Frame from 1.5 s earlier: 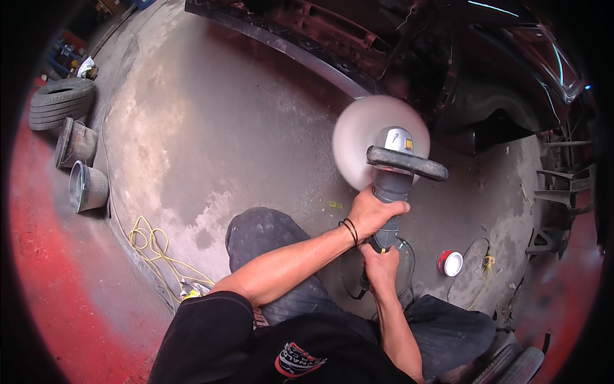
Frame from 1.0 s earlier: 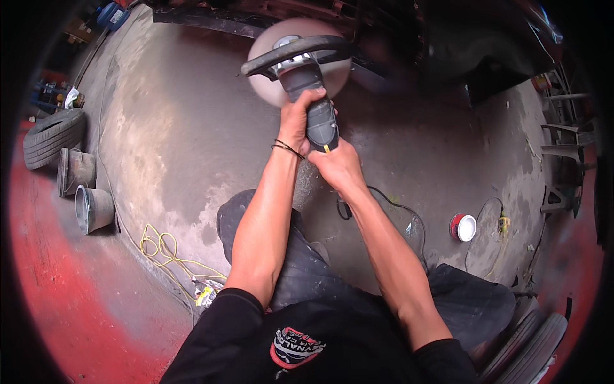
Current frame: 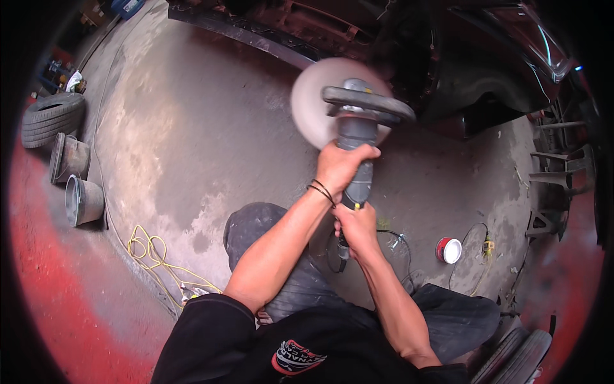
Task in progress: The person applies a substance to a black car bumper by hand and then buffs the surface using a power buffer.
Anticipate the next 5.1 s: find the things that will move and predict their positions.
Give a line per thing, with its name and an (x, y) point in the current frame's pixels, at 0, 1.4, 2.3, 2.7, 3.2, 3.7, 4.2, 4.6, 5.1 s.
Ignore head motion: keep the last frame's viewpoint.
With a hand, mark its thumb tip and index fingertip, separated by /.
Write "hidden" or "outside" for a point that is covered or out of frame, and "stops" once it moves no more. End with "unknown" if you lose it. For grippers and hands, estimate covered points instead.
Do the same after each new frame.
power buffer with round white pad: (357, 120) (334, 129) (383, 167) (368, 171) (380, 166) (397, 171) (400, 129) (406, 159) (418, 91)
left hand: (374, 151)/(363, 150) (356, 156)/(346, 156) (401, 202)/(382, 188) (391, 202)/(376, 194) (398, 198)/(388, 192) (416, 205)/(410, 202) (440, 180)/(441, 164) (435, 204)/(433, 199) (462, 169)/(449, 140)
right hand: (331, 205)/(336, 207) (326, 215)/(330, 214) (361, 244)/(364, 244) (358, 247)/(361, 244) (371, 241)/(374, 234) (391, 250)/(398, 239) (419, 233)/(435, 219) (408, 257)/(420, 240) (405, 216)/(417, 194)

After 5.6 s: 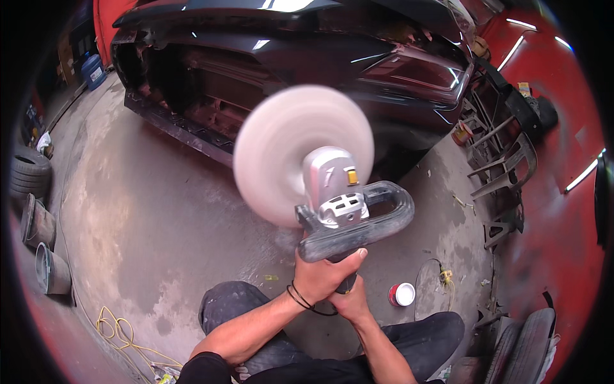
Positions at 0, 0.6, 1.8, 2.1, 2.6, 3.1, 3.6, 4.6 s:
power buffer with round white pad: (334, 204) (431, 175) (392, 197) (309, 212) (350, 207) (376, 204) (388, 194) (432, 184)
left hand: (363, 251)/(350, 232) (438, 221)/(419, 196) (397, 239)/(375, 214) (341, 256)/(320, 232) (370, 244)/(348, 223) (386, 236)/(359, 217) (396, 232)/(378, 204) (430, 223)/(411, 199)
right hand: (318, 288)/(323, 275) (378, 244)/(383, 234) (345, 261)/(343, 241) (290, 293)/(286, 272) (316, 273)/(315, 272) (344, 264)/(338, 264) (340, 252)/(329, 231) (391, 245)/(382, 239)

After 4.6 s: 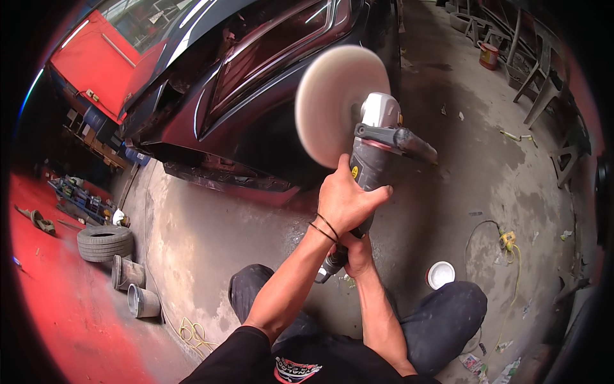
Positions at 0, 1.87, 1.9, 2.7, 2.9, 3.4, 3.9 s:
power buffer with round white pad: (374, 140) (389, 201) (414, 196) hidden hidden (516, 356) (508, 333)
left hand: (385, 191)/(355, 170) (395, 264)/(401, 228) (412, 271)/(422, 228) unknown
right hand: (332, 232)/(330, 226) (370, 301)/(382, 286) (383, 305)/(398, 285) unknown

